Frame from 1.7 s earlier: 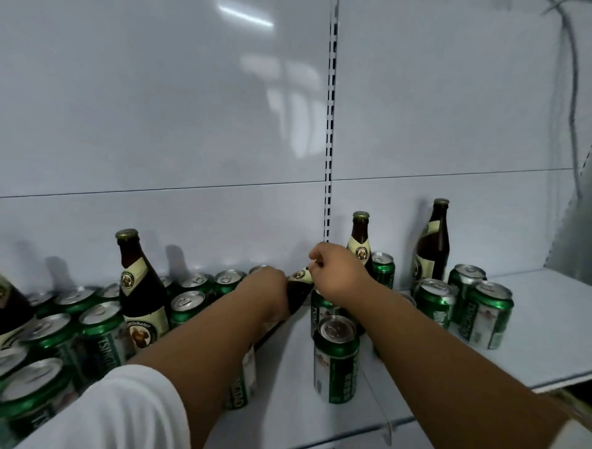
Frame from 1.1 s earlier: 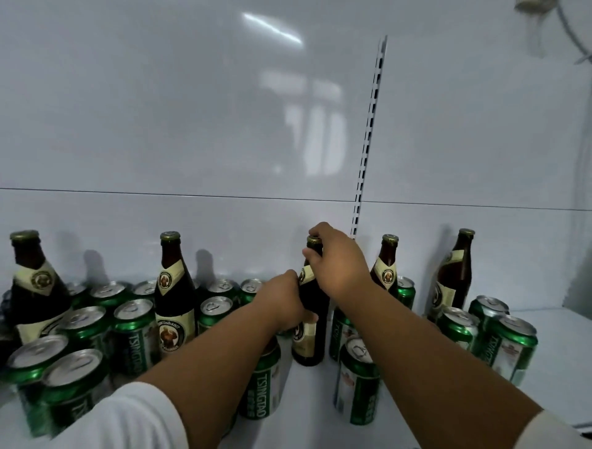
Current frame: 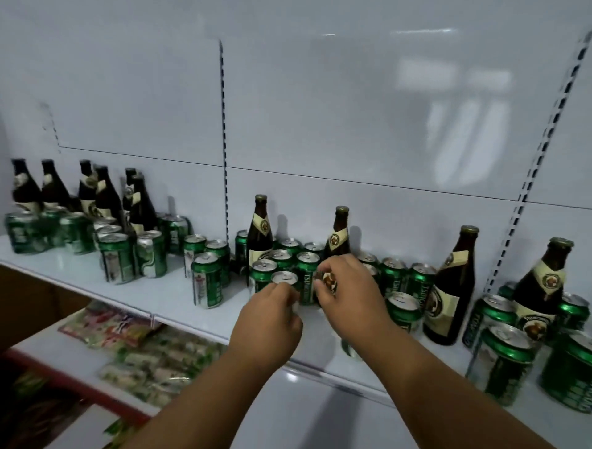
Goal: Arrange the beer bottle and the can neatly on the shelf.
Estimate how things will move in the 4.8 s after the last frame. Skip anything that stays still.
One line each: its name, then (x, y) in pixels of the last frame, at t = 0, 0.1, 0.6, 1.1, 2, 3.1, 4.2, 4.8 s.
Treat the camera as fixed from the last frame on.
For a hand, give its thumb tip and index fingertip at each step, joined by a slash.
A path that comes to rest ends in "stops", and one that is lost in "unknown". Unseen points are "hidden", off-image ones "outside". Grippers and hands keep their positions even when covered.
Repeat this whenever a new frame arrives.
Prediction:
green Tsingtao can: (194, 255) (194, 255) (194, 255) (194, 255) (190, 206) (323, 303) stops
brown beer bottle with cream label: hidden hidden (185, 244) (185, 244) (185, 244) (185, 244) (185, 244) (213, 258)
left hand: (295, 311)/(299, 297) (256, 305)/(260, 292) (183, 263)/(187, 254) (185, 245)/(199, 224) (193, 198)/(201, 184) (309, 327)/(312, 287) (194, 252)/(199, 246) (205, 259)/(215, 248)
right hand: (316, 279)/(318, 272) (275, 273)/(277, 265) (205, 244)/(208, 239) (200, 239)/(211, 237) (183, 211)/(202, 188) (309, 311)/(323, 283) (222, 237)/(215, 228) (210, 231)/(209, 234)

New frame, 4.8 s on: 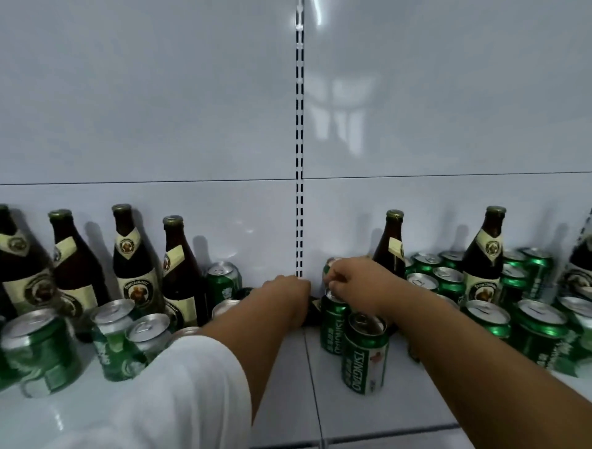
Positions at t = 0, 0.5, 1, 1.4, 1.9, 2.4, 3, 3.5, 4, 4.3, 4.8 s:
brown beer bottle with cream label: (310, 310) (306, 291) (295, 275) (291, 270) (291, 263) stops
green and silver Snow beer can: outside outside outside outside outside outside outside outside (186, 409) (273, 366) (271, 358)
left hand: (308, 317)/(305, 297) (307, 298)/(302, 275) (307, 273)/(288, 259) (279, 272)/(271, 254) (210, 330)/(218, 316) (14, 393)/(25, 373) outside outside (180, 436)/(168, 383) (287, 404)/(265, 353) (233, 400)/(235, 381)
right hand: (333, 279)/(327, 283) (335, 260)/(331, 265) (307, 220)/(300, 203) (297, 231)/(290, 206) (250, 287)/(243, 271) (43, 337)/(45, 326) outside outside (147, 374)/(164, 357) (250, 355)/(262, 335) (241, 355)/(253, 330)

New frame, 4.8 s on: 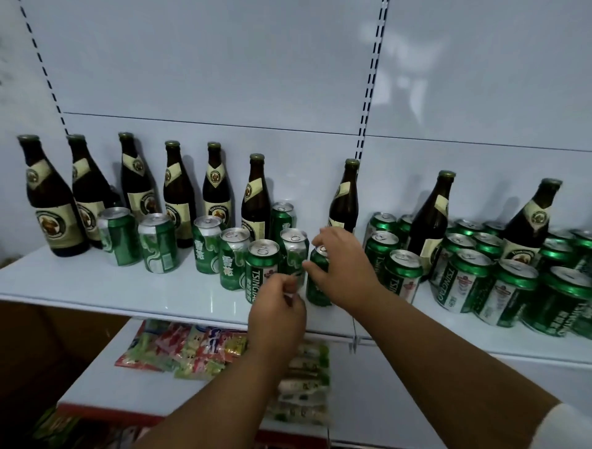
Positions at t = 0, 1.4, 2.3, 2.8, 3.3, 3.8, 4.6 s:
green Tsingtao can: (262, 268) (527, 334) outside outside outside stops
green and silver Snow beer can: outside outside outside outside outside outside (573, 322)
left hand: (295, 293)/(297, 281) (552, 355)/(550, 307) outside outside outside outside outside/(558, 315)
right hand: (304, 263)/(313, 248) (547, 293)/(560, 301) outside outside outside outside outside

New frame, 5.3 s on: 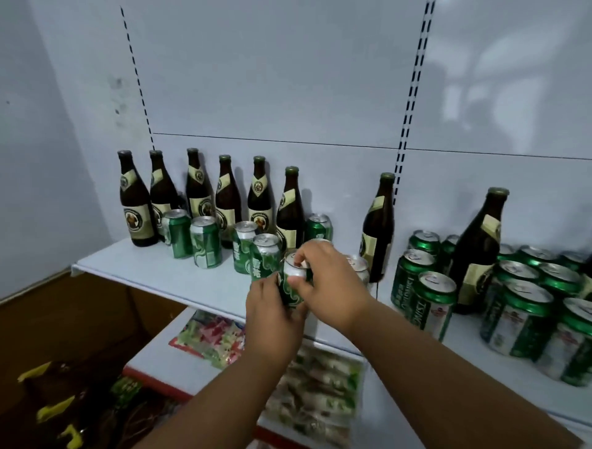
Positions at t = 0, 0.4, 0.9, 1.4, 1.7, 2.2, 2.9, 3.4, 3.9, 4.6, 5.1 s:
green and silver Snow beer can: hidden hidden hidden hidden hidden hidden (144, 197) (86, 182) (88, 202) (256, 282) (339, 297)
left hand: (304, 302)/(288, 277) (295, 296)/(287, 278) (231, 267)/(223, 255) (134, 229)/(131, 219) (102, 218)/(102, 213) (135, 213)/(137, 204) (166, 213)/(163, 210) (76, 174)/(95, 176) (80, 192)/(99, 195) (247, 273)/(251, 267) (325, 324)/(323, 310)
right hand: (290, 274)/(294, 262) (283, 269)/(290, 262) (223, 236)/(226, 231) (123, 207)/(129, 204) (77, 197)/(82, 192) (98, 179)/(96, 174) (115, 178)/(114, 176) (66, 158)/(82, 150) (73, 170)/(84, 171) (246, 246)/(262, 241) (321, 281)/(336, 271)

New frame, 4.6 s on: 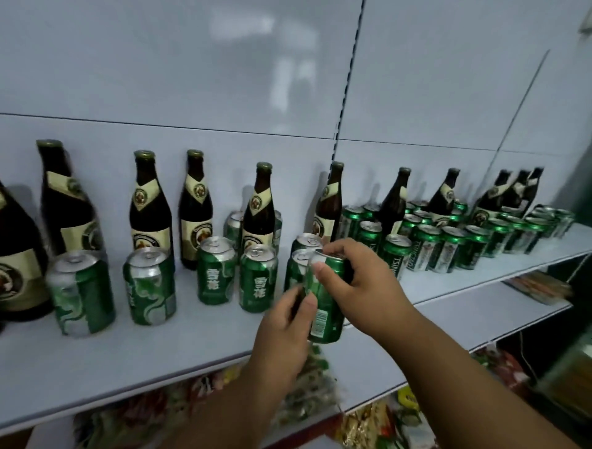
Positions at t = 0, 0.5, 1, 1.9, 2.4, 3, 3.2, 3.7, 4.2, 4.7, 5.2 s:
green and silver Snow beer can: (326, 296) (358, 278) (347, 261) (340, 276) stops
brown beer bottle with cream label: (258, 215) (258, 215) (258, 215) (258, 215) (256, 217) (226, 213) stops
green and silver Snow beer can: (216, 270) (216, 270) (216, 270) (216, 270) (216, 270) (216, 270) (216, 270) (217, 273) (269, 207) (282, 240) hidden
left hand: (315, 291)/(317, 284) (365, 305)/(358, 294) (372, 280)/(351, 253) (341, 247)/(327, 238) (244, 216)/(237, 202) (223, 210)/(210, 195) (214, 225)/(208, 214) (193, 249)/(197, 235) (258, 218)/(253, 194) (268, 236)/(263, 223) (261, 237)/(259, 229)
right hand: (315, 263)/(321, 252) (348, 271)/(354, 257) (343, 236)/(348, 240) (307, 217)/(308, 216) (249, 190)/(256, 188) (212, 189)/(224, 188) (220, 197)/(237, 197) (206, 268)/(216, 243) (264, 195)/(278, 180) (280, 238)/(296, 219) (267, 224)/(268, 213)

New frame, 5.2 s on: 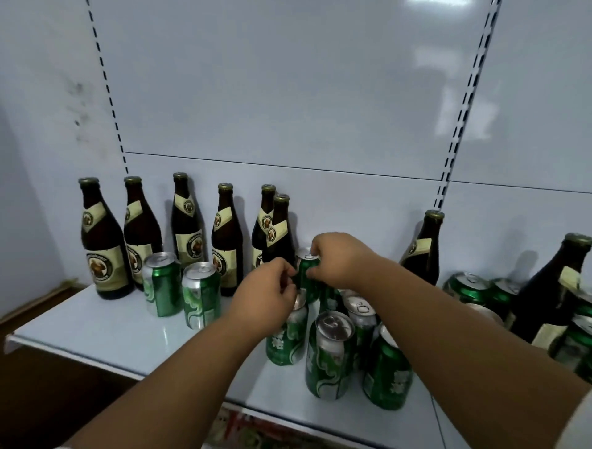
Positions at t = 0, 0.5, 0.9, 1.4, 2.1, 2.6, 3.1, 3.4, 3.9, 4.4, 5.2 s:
green and silver Snow beer can: (201, 294) (198, 297) (203, 300) (264, 307) (308, 263) (302, 272) hidden hidden hidden hidden hidden
green and silver Snow beer can: (163, 283) (168, 286) (176, 277) (225, 310) (256, 341) (255, 339) (226, 325) (275, 345) (450, 419) (493, 443) (493, 443)
green Tsingtao can: hidden hidden hidden (452, 379) (452, 379) (452, 379) (452, 379) (452, 379) hidden hidden (581, 412)
left hand: (293, 281)/(295, 272) (175, 285)/(174, 263) (176, 282)/(169, 255) (229, 308)/(229, 278) (272, 338)/(273, 308) (274, 343)/(271, 298) (268, 363)/(256, 317) (320, 392)/(311, 317) (446, 446)/(432, 427) (462, 422)/(459, 412) outside
right hand: (308, 269)/(317, 258) (194, 275)/(202, 251) (175, 282)/(195, 265) (236, 269)/(262, 245) (296, 244)/(313, 232) (287, 285)/(304, 271) (236, 292)/(255, 292) (289, 315)/(316, 286) (416, 365)/(442, 347) (501, 356)/(485, 360) (559, 391)/outside

